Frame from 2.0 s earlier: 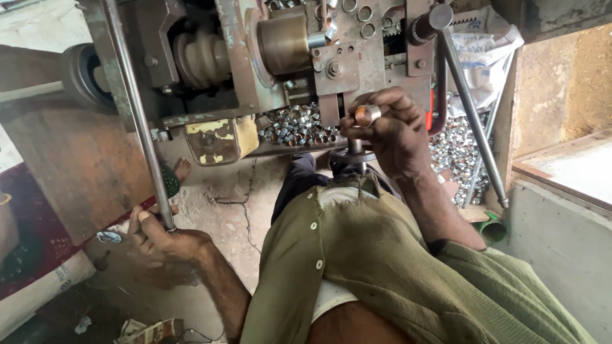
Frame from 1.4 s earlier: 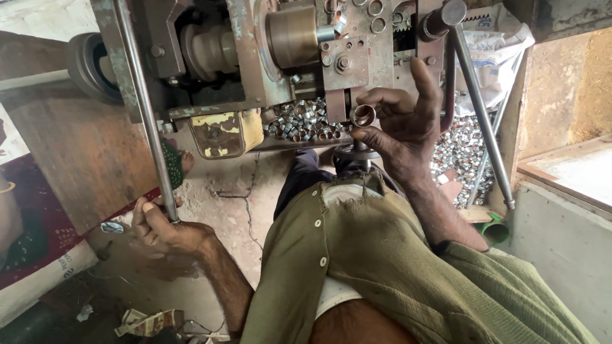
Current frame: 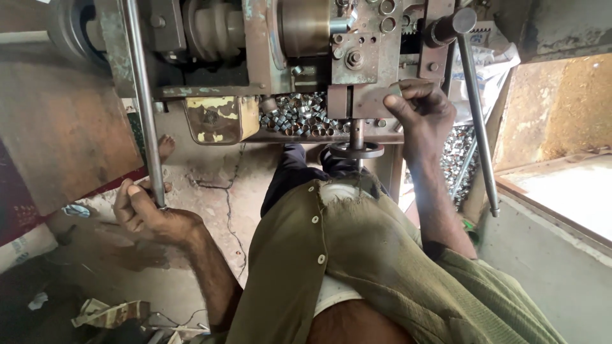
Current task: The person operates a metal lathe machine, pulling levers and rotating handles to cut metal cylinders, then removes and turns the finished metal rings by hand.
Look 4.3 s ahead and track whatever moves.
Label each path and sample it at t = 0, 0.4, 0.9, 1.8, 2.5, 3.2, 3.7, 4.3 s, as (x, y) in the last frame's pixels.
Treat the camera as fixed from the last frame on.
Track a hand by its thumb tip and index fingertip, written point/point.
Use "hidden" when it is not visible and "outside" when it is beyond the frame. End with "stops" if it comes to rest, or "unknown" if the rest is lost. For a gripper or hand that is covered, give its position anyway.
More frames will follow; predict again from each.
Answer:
metal ring: (394, 92) (394, 57) (395, 20) hidden hidden hidden hidden hidden
metal ring: (388, 24) (388, 24) (388, 24) (364, 14) hidden hidden hidden hidden
metal ring: (387, 7) (387, 7) (387, 7) outside hidden hidden hidden hidden
right hand: (388, 98)/(404, 98) (392, 57)/(415, 27) (393, 35)/outside (370, 22)/outside (361, 3)/outside (373, 13)/outside (347, 16)/outside outside

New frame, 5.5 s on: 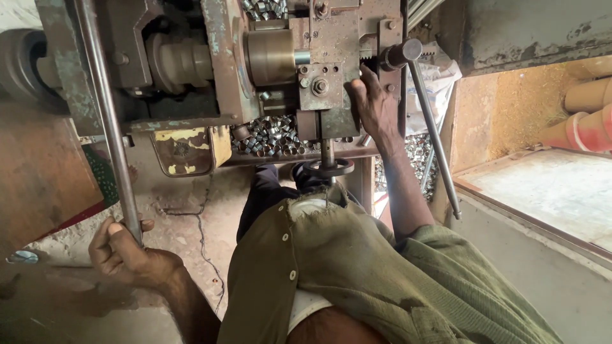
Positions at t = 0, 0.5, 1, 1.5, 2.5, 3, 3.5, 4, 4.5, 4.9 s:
long steel lever: (108, 119) (108, 122) (108, 125) (97, 123) (82, 122) (77, 116) (68, 114) (76, 117) (81, 130) (66, 127)
left hand: (115, 231)/(111, 223) (114, 231)/(110, 223) (114, 233)/(111, 225) (105, 230)/(101, 222) (103, 219)/(94, 198) (99, 216)/(90, 189) (84, 215)/(88, 188) (87, 213)/(84, 200) (18, 248)/(40, 225) outside
right hand: (359, 82)/(365, 66) (414, 74)/(417, 69) (431, 39)/(402, 30) (410, 60)/(407, 53) (261, 126)/(251, 106) (252, 103)/(259, 104) (248, 104)/(248, 91) (252, 165)/(258, 155) (349, 209)/(344, 199) (318, 181)/(318, 173)

